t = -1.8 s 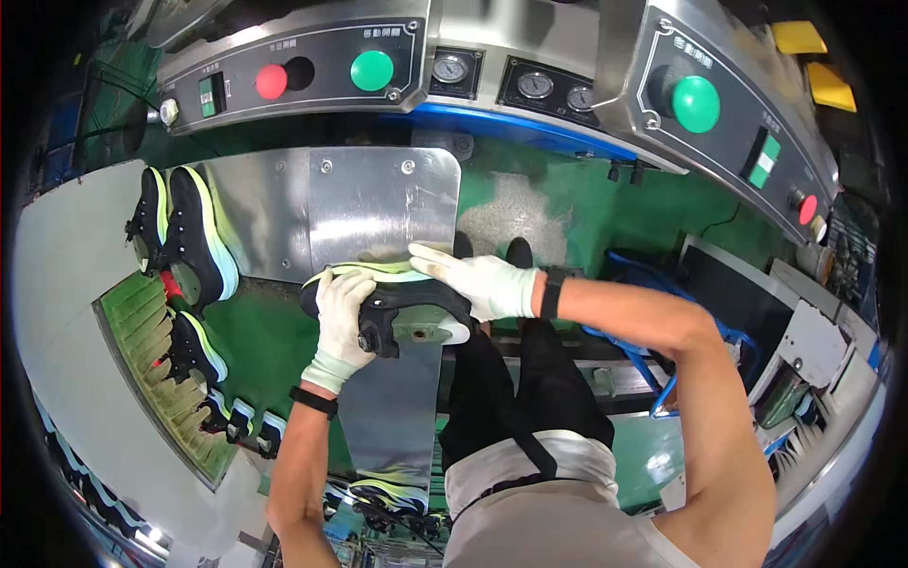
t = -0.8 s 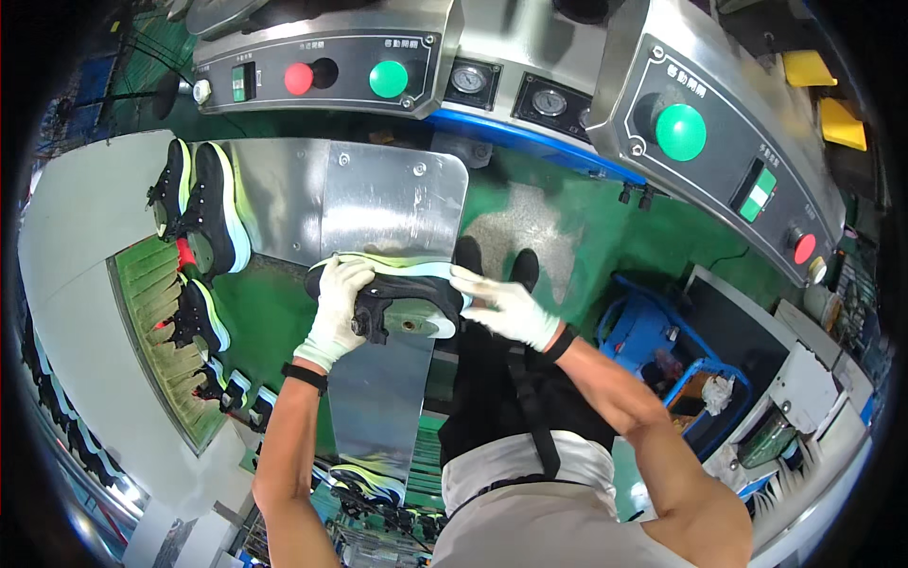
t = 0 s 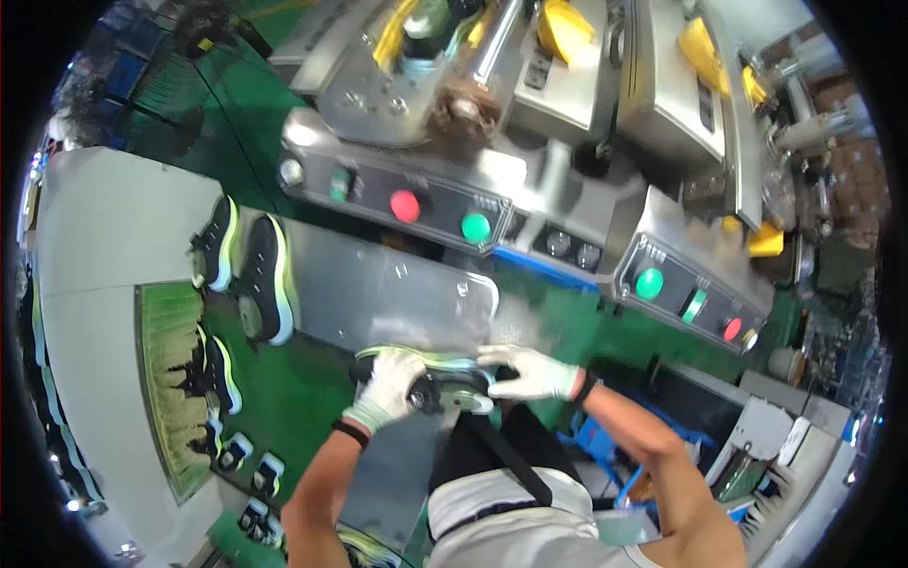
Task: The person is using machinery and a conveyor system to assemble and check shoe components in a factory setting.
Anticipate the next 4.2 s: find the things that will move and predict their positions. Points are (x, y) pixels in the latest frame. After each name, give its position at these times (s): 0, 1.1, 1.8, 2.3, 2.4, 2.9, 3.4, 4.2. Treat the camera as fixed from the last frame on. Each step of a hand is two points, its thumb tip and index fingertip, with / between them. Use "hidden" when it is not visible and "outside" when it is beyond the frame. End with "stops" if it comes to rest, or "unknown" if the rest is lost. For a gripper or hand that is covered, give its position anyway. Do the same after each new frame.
black sneaker with lime and blue sole: (428, 381) (700, 213) outside (476, 14) (470, 20) (450, 21) (485, 6) hidden
black sneaker with lime and blue sole: (430, 31) (441, 18) (296, 237) (321, 281) (304, 272) (308, 276) (315, 245) (301, 280)
left hand: (418, 390)/(423, 368) (448, 16)/outside (286, 290)/(228, 260) (325, 307)/(293, 299) (315, 298)/(285, 289) (314, 299)/(285, 289) (309, 292)/(278, 278) (282, 486)/(265, 497)
right hand: (491, 394)/(480, 357) (713, 322)/(686, 269) outside (442, 1)/outside outside/(446, 3) (430, 7)/outside (434, 6)/(454, 6) (479, 285)/(458, 234)

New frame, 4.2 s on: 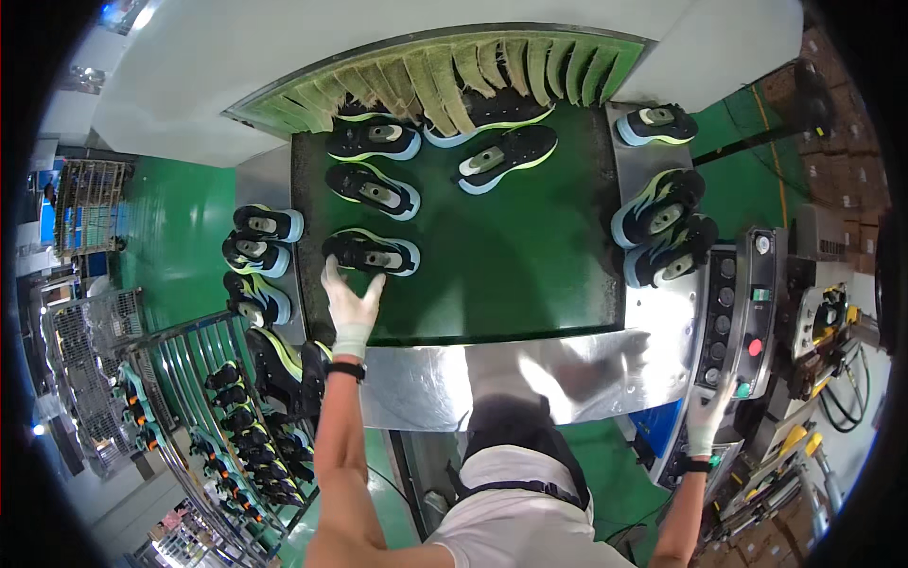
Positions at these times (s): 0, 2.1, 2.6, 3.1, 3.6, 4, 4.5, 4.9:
black sneaker with lime and blue sole: (372, 254) (586, 405) (658, 468) (690, 538) (669, 557) (746, 510) (756, 451) hidden
black sneaker with lime and blue sole: (771, 478) (771, 478) (771, 478) (771, 478) (764, 452) (749, 484) (629, 387) (623, 361)
left hand: (382, 276)/(341, 256) (575, 415)/(594, 390) (693, 432)/(682, 434) (741, 538)/(752, 533) (768, 461)/(776, 443) (763, 480)/(770, 457) (623, 406)/(630, 368) (604, 396)/(606, 357)
right hand: (693, 390)/(727, 371) (571, 430)/(597, 403) (648, 505)/(661, 489) (684, 557)/(689, 539) outside/(663, 556) (749, 526)/(749, 517) (760, 462)/(753, 467) (719, 454)/(747, 453)

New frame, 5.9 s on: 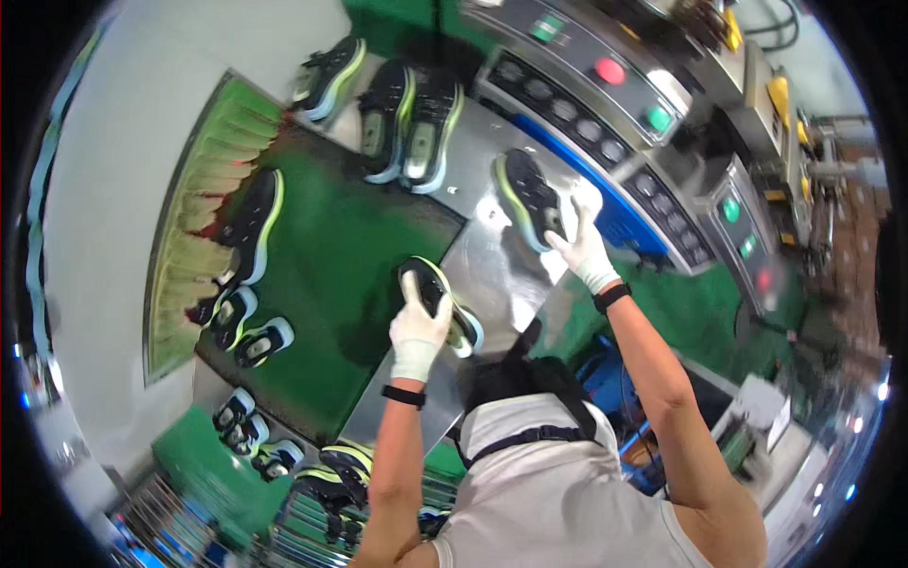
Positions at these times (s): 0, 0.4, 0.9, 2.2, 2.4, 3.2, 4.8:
black sneaker with lime and blue sole: outside outside outside outside outside outside (460, 142)
black sneaker with lime and blue sole: (438, 304) (502, 316) (501, 326) (508, 324) (524, 347) (721, 218) outside
left hand: (445, 300)/(408, 277) (497, 332)/(479, 304) (486, 328)/(494, 301) (509, 343)/(498, 305) (524, 360)/(510, 321) (688, 14)/outside (465, 175)/(437, 159)
right hand: (550, 237)/(571, 202) (545, 353)/(555, 313) (517, 346)/(515, 293) (517, 349)/(520, 315) (550, 376)/(536, 329) (737, 258)/(714, 227) outside

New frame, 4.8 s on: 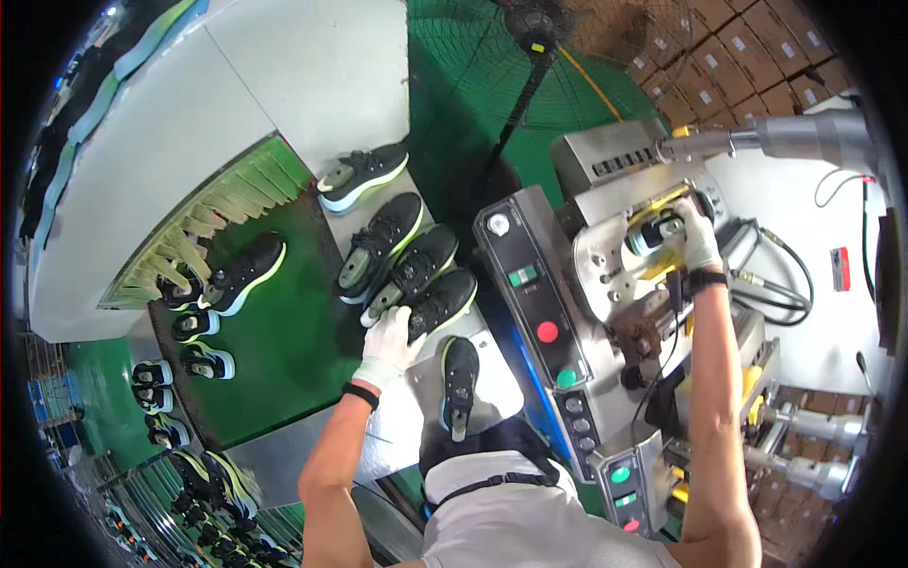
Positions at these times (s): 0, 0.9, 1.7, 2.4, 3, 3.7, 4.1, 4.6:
black sneaker with lime and blue sole: (741, 453) (741, 453) (741, 453) (741, 453) (741, 453) (714, 430) (631, 496) (385, 426)
black sneaker with lime and blue sole: (667, 227) (697, 235) (697, 235) hidden hidden hidden hidden hidden
black sneaker with lime and blue sole: (209, 364) (209, 364) (226, 360) (398, 501) outside outside (724, 446) (718, 417)
left hand: (421, 337)/(405, 314) (355, 438)/(341, 420) (215, 352)/(206, 346) (395, 466)/(394, 465) (669, 538)/(690, 536) (719, 416)/(714, 405) (593, 491)/(601, 472) (367, 440)/(353, 413)
right hand: (670, 216)/(669, 208) (503, 436)/(539, 410) (442, 457)/(467, 434) (388, 507)/(425, 483) outside/(616, 557) outside (723, 438)/(718, 437) (713, 405)/(713, 405)

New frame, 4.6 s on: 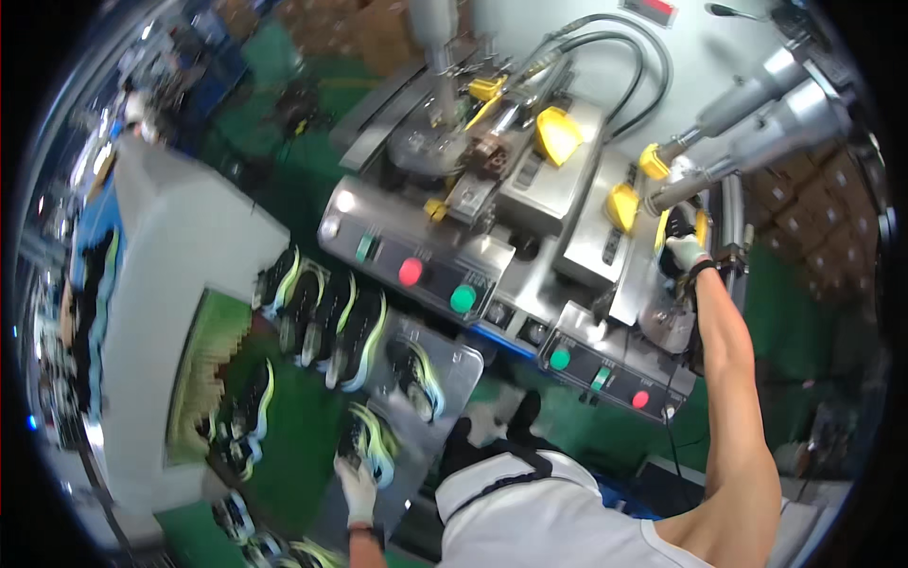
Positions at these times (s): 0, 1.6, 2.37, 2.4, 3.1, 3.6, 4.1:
black sneaker with lime and blue sole: (369, 443) (398, 396) stops
black sneaker with lime and blue sole: (678, 239) hidden (707, 221) stops
black sneaker with lime and blue sole: (253, 402) (258, 404) (403, 363) (424, 345) (575, 311) (560, 330) (566, 324)
left hand: (366, 463)/(345, 447) (263, 415)/(249, 400) (370, 377)/(364, 347) (380, 359)/(377, 329) (408, 325)/(401, 303) (384, 313)/(378, 293) (398, 292)/(392, 265)
right hand: (666, 234)/(672, 235) (533, 488)/(561, 472) (442, 421)/(418, 388) (463, 413)/(439, 374) (615, 371)/(585, 329) (606, 391)/(577, 350) (591, 396)/(573, 342)

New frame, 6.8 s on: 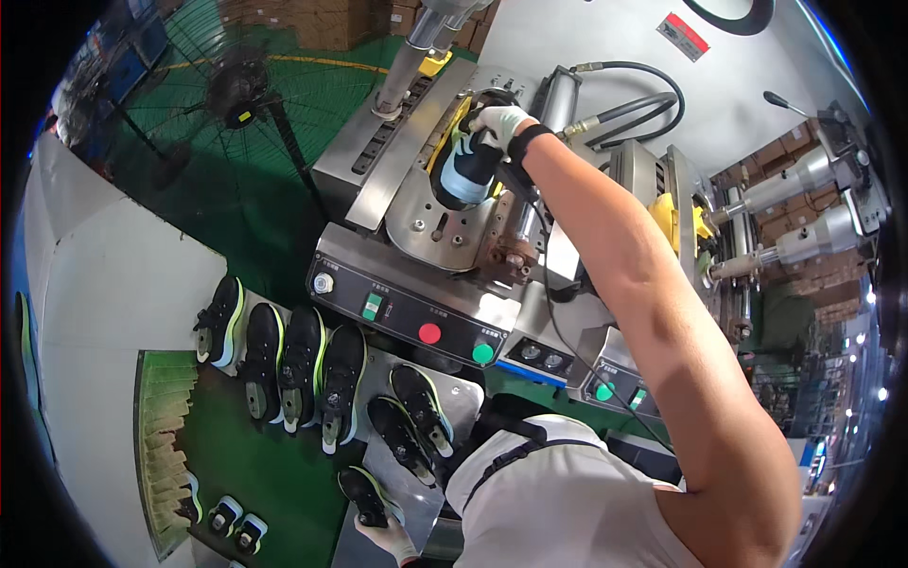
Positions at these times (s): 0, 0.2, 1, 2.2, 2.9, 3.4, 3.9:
black sneaker with lime and blue sole: (370, 498) (373, 510) (355, 492) (367, 502) (371, 494) (373, 504) (494, 511)
black sneaker with lime and blue sole: (471, 159) (456, 170) (487, 140) (466, 175) (466, 176) (517, 205) (517, 205)
left hand: (385, 515)/(357, 515) (390, 522)/(360, 524) (411, 353)/(406, 355) (371, 499)/(355, 500) (368, 504)/(355, 503) (369, 516)/(355, 507) (455, 485)/(457, 482)
right hand: (461, 130)/(466, 132) (456, 135)/(460, 138) (491, 103)/(488, 109) (466, 142)/(475, 140) (439, 150)/(446, 153) (455, 382)/(444, 348) (497, 548)/(501, 484)

